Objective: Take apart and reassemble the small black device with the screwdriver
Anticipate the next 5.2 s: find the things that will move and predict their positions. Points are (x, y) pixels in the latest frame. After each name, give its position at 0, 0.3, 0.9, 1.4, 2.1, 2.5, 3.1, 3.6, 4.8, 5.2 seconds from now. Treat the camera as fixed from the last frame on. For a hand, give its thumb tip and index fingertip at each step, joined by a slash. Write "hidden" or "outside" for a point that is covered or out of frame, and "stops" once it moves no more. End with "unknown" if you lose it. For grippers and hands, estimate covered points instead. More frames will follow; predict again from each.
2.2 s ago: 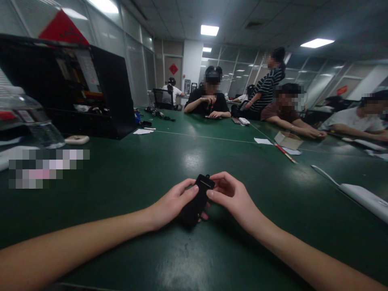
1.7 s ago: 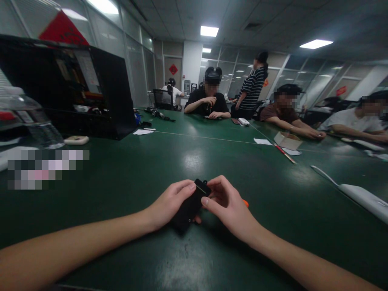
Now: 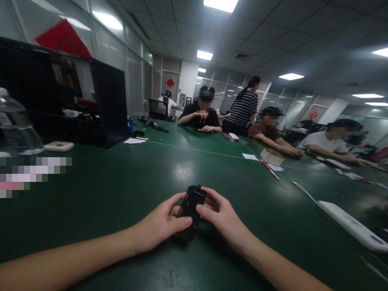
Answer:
small black device case with circuit board: (190, 212) (192, 207) (191, 208) (191, 207) (190, 208) (191, 207) (191, 206) (190, 207) (179, 191) (179, 192)
flat black device cover: (191, 212) (193, 207) (191, 208) (191, 207) (191, 208) (191, 207) (191, 206) (190, 207) (181, 192) (181, 193)
orange and black screwdriver: (234, 220) (234, 220) (234, 220) (234, 220) (234, 220) (234, 220) (234, 220) hidden (217, 206) (219, 189)
left hand: (193, 220)/(195, 198) (195, 234)/(195, 199) (197, 233)/(201, 203) (197, 233)/(201, 204) (197, 232)/(200, 209) (196, 231)/(197, 210) (195, 230)/(193, 205) (196, 235)/(199, 211) (188, 204)/(188, 201) (188, 204)/(187, 197)
right hand: (195, 208)/(195, 190) (194, 212)/(199, 188) (193, 213)/(199, 189) (193, 213)/(199, 189) (193, 213)/(198, 189) (193, 211)/(198, 189) (194, 212)/(199, 187) (194, 212)/(197, 185) (221, 211)/(218, 208) (231, 189)/(230, 183)

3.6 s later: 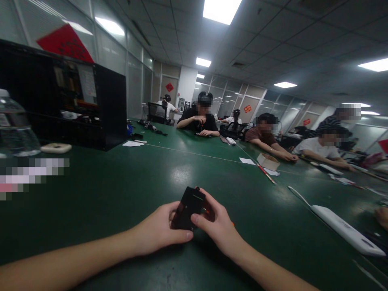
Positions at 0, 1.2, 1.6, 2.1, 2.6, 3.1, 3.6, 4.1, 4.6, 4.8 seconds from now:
small black device case with circuit board: (187, 210) (177, 194) (177, 195) (176, 194) (176, 194) (175, 195) (176, 195) (178, 198) (180, 199) (180, 202)
flat black device cover: (188, 210) (179, 195) (179, 196) (179, 195) (178, 195) (177, 195) (178, 196) (179, 198) (181, 199) (181, 202)
orange and black screwdriver: hidden (214, 210) (216, 192) (216, 212) (216, 214) (216, 209) (214, 210) (215, 210) (218, 206) (223, 208)
left hand: (193, 238)/(196, 214) (186, 207)/(185, 204) (186, 207)/(184, 200) (186, 208)/(185, 199) (187, 207)/(185, 200) (183, 199)/(182, 203) (182, 198)/(181, 202) (184, 202)/(182, 204) (186, 203)/(183, 204) (183, 199)/(182, 207)
right hand: (191, 215)/(194, 188) (218, 214)/(215, 212) (228, 192)/(227, 187) (233, 218)/(231, 216) (229, 226)/(223, 216) (226, 215)/(222, 203) (225, 220)/(223, 205) (221, 217)/(229, 202) (217, 212)/(234, 191) (224, 211)/(249, 196)

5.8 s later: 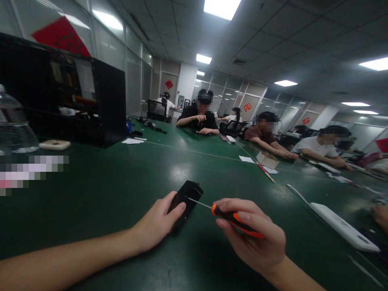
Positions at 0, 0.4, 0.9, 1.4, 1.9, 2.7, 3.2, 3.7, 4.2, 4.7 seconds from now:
small black device case with circuit board: (185, 205) (181, 199) (176, 189) (177, 190) (184, 205) (176, 208) (180, 217) (181, 218) (184, 225) (182, 224)
flat black device cover: (187, 205) (183, 200) (183, 191) (184, 191) (189, 205) (175, 202) (180, 211) (181, 212) (184, 219) (182, 217)
orange and black screwdriver: (222, 213) (220, 206) (207, 206) (206, 211) (200, 217) (209, 207) (223, 206) (213, 213) (202, 210) (200, 211)
left hand: (188, 203)/(186, 208) (184, 199)/(182, 202) (178, 197)/(175, 189) (181, 198)/(178, 189) (187, 211)/(191, 194) (175, 215)/(179, 196) (187, 220)/(189, 209) (185, 219)/(188, 207) (188, 228)/(192, 212) (183, 228)/(189, 211)
right hand: (224, 219)/(238, 212) (225, 214)/(224, 211) (203, 206)/(201, 210) (198, 211)/(202, 213) (182, 240)/(187, 212) (203, 211)/(204, 207) (216, 211)/(222, 208) (206, 220)/(210, 216) (202, 214)/(198, 205) (202, 212)/(198, 204)

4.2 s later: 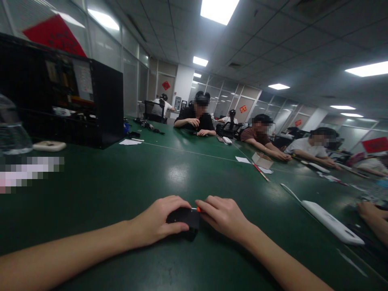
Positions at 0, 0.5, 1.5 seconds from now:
flat black device cover: (184, 217) (182, 216) (177, 198)
orange and black screwdriver: (201, 209) (200, 210) (212, 196)
left hand: (188, 227)/(192, 211) (183, 226)/(188, 210) (179, 200)/(182, 197)
right hand: (201, 213)/(197, 204) (201, 211)/(197, 203) (210, 201)/(210, 201)

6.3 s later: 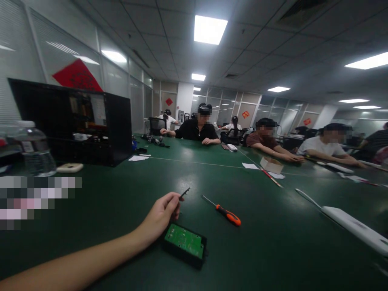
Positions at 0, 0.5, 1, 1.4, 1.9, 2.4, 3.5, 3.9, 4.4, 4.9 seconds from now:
small black device case with circuit board: (184, 243) (184, 243) (186, 243) (193, 224) (197, 218) (195, 216) (189, 224) (185, 216) (189, 211) (188, 207)
flat black device cover: (181, 195) (179, 200) (189, 201) (193, 210) (197, 215) (195, 215) (189, 223) (186, 218) (190, 212) (190, 208)
left hand: (179, 196)/(184, 203) (184, 204)/(183, 196) (184, 203)/(183, 193) (183, 205)/(185, 200) (190, 217)/(190, 202) (189, 213)/(188, 195) (191, 219)/(190, 197) (196, 226)/(195, 210) (199, 236)/(197, 216) (195, 227)/(196, 214)

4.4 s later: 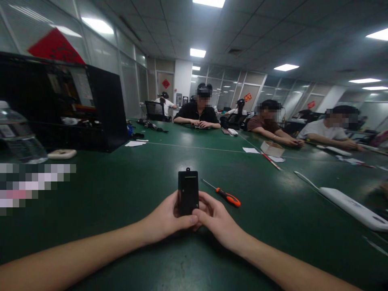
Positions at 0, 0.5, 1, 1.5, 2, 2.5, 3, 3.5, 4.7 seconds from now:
small black device case with circuit board: (188, 194) (188, 191) (176, 182) stops
flat black device cover: (189, 195) (189, 191) (179, 182) stops
orange and black screwdriver: (221, 192) (221, 192) (217, 187) (224, 192) (217, 198) (218, 191) (218, 186) (220, 185) (216, 199)
left hand: (199, 218)/(197, 199) (195, 210)/(196, 196) (189, 196)/(186, 186) (185, 195)/(184, 187) (186, 195)/(183, 188) (187, 194)/(183, 190) (188, 195)/(187, 188) (188, 194)/(189, 189) (187, 193)/(184, 190)
right hand: (190, 212)/(185, 191) (194, 205)/(186, 199) (221, 190)/(221, 190) (237, 196)/(237, 188) (228, 202)/(227, 194) (228, 189)/(228, 184) (228, 181)/(229, 181) (229, 177)/(229, 181) (224, 205)/(217, 197)

